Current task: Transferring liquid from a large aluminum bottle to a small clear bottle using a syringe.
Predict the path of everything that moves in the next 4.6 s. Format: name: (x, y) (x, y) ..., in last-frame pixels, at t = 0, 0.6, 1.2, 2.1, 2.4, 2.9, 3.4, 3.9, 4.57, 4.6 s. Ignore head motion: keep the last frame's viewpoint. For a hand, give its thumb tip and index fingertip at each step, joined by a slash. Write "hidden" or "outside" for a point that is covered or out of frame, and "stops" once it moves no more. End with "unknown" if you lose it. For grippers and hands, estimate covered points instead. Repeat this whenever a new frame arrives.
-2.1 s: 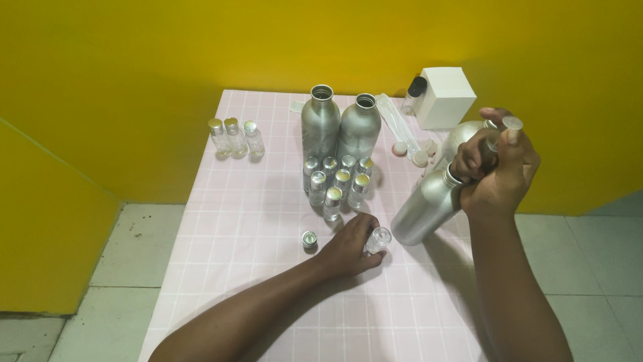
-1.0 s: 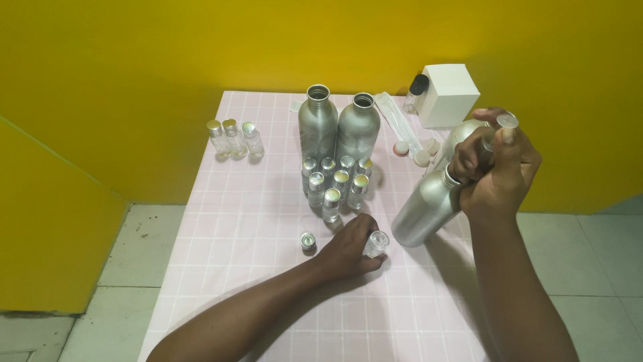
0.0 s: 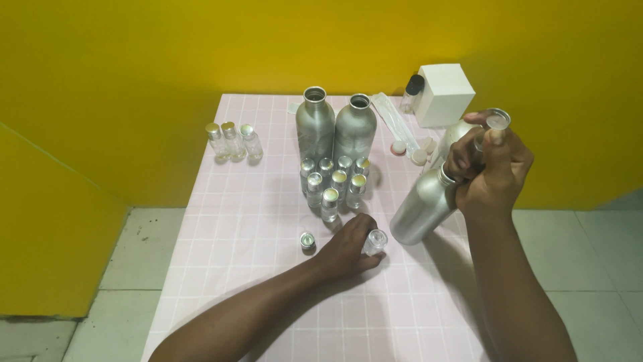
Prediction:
clear plastic syringe: (481, 145) (473, 144) (478, 142) (475, 145) (476, 142) (556, 186) (468, 214) (426, 188) (426, 207) (427, 206)
left hand: (380, 257)/(375, 232) (380, 259)/(377, 233) (379, 256)/(378, 232) (378, 258)/(378, 234) (379, 261)/(380, 232) (380, 251)/(378, 221) (380, 249)/(377, 226) (381, 245)/(363, 214) (381, 255)/(367, 217) (381, 255)/(366, 219)
right hand: (494, 134)/(473, 121) (487, 129)/(465, 123) (491, 127)/(468, 119) (486, 132)/(466, 123) (492, 131)/(466, 119) (570, 201)/(585, 160) (543, 224)/(459, 236) (468, 172)/(421, 208) (461, 182)/(431, 222) (462, 181)/(432, 222)

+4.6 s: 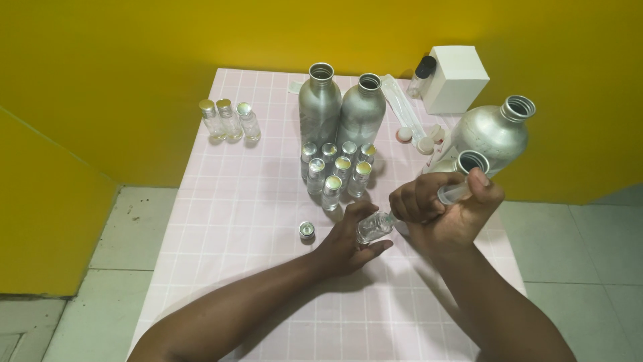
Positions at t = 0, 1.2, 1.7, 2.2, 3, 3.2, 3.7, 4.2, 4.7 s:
clear plastic syringe: (444, 196) (465, 188) (494, 182) (566, 161) (508, 139) (511, 140) (512, 138) stops
left hand: (386, 245)/(372, 207) (382, 240)/(371, 211) (388, 243)/(385, 218) stops
right hand: (486, 170)/(448, 213) (501, 161)/(478, 200) (587, 172)/(505, 188) (618, 173)/(594, 136) (533, 118)/(505, 122) (543, 121)/(515, 115) (546, 124)/(510, 105) (551, 122)/(514, 106) (558, 124)/(513, 108)

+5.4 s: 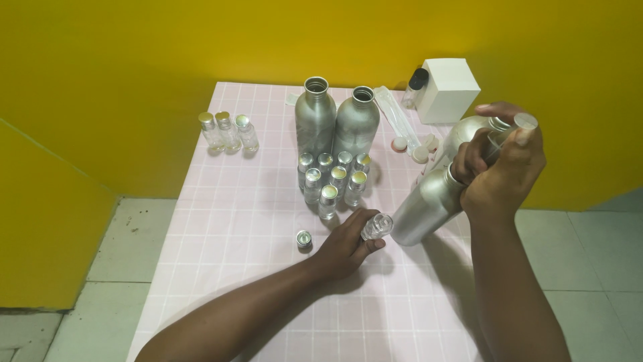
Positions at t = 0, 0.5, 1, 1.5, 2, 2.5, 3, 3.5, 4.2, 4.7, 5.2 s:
clear plastic syringe: (495, 145) (485, 142) (493, 141) (494, 142) (530, 132) (594, 166) (596, 168) (574, 207) (445, 187) (444, 189) (453, 186)
left hand: (383, 241)/(384, 220) (383, 240)/(382, 219) (385, 245)/(386, 220) (381, 243)/(382, 217) (377, 240)/(378, 216) (377, 240)/(377, 218) (377, 240)/(377, 217) (375, 239)/(373, 216) (384, 253)/(368, 213) (375, 241)/(379, 219) (382, 248)/(371, 220)
right hand: (530, 133)/(487, 116) (512, 125)/(472, 115) (526, 125)/(498, 89) (523, 124)/(503, 87) (507, 128)/(612, 86) (641, 167)/(602, 177) (623, 161)/(613, 156) outside/(561, 194) (509, 166)/(452, 203) (498, 167)/(453, 204) (501, 168)/(461, 203)

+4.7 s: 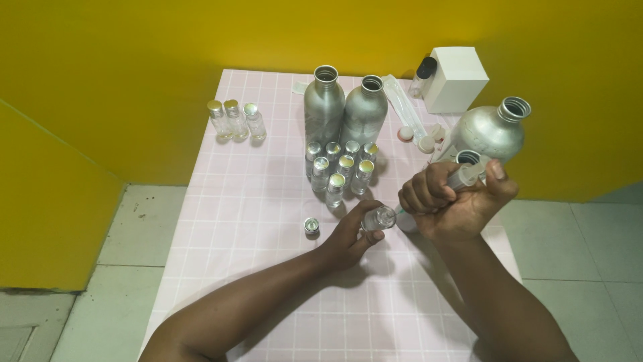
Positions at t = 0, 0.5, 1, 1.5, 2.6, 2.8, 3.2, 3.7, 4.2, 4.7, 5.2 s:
clear plastic syringe: (450, 184) (459, 181) (419, 177) (592, 172) (518, 144) (508, 139) (500, 142) (487, 150) (494, 141) (495, 137) (502, 138)
right hand: (503, 163)/(458, 198) (506, 164)/(466, 197) (449, 152)/(411, 180) outside/(600, 174) (562, 128)/(526, 108) (542, 122)/(515, 102) (522, 123)/(519, 109) (507, 138)/(503, 108) (513, 121)/(501, 121) (511, 119)/(497, 104) (529, 119)/(510, 102)

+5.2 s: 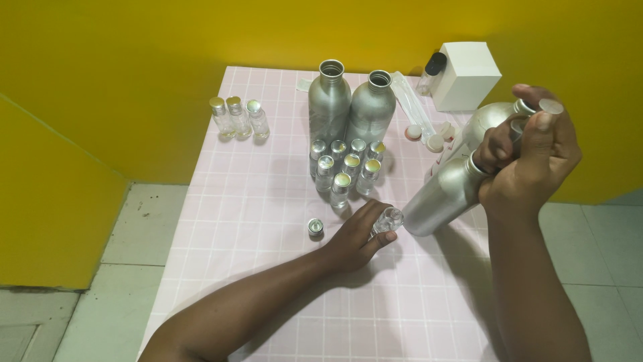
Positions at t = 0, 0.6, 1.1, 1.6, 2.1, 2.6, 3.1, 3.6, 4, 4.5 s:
clear plastic syringe: (515, 133) (530, 130) (594, 140) (613, 192) (529, 214) (525, 246) (536, 238) (515, 172) (497, 183) (454, 179)
left hand: (393, 233)/(397, 216) (393, 232)/(396, 216) (393, 232)/(395, 215) (391, 231)/(394, 216) (391, 232)/(394, 213) (390, 231)/(394, 214) (391, 231)/(393, 214) (390, 231)/(394, 213) (389, 233)/(393, 211) (393, 240)/(376, 212)
right hand: (546, 112)/(524, 95) (579, 112)/(547, 74) (640, 131)/(613, 133) outside (584, 191)/(510, 222) (529, 210)/(523, 226) (543, 194)/(532, 223) outside/(508, 182) (578, 176)/(498, 206) (517, 156)/(458, 198)

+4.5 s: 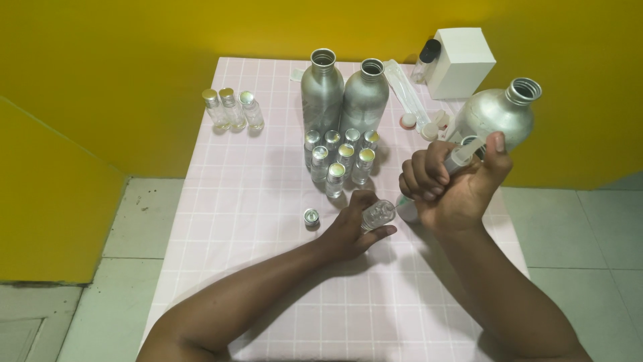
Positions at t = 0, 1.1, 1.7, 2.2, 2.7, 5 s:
clear plastic syringe: (449, 166) (451, 172) (451, 168) (461, 169) (557, 137) (517, 117)
small clear uncapped bottle: (378, 214) (379, 218) (379, 218) (380, 210) (374, 205) (385, 201)
left hand: (390, 230)/(373, 202) (392, 234)/(378, 201) (391, 231)/(374, 206) (381, 220)/(388, 200) (377, 217)/(381, 197) unknown
right hand: (511, 141)/(453, 185) (494, 139)/(459, 186) (492, 139)/(463, 181) (510, 145)/(459, 185) (600, 146)/(620, 117) (547, 97)/(517, 80)

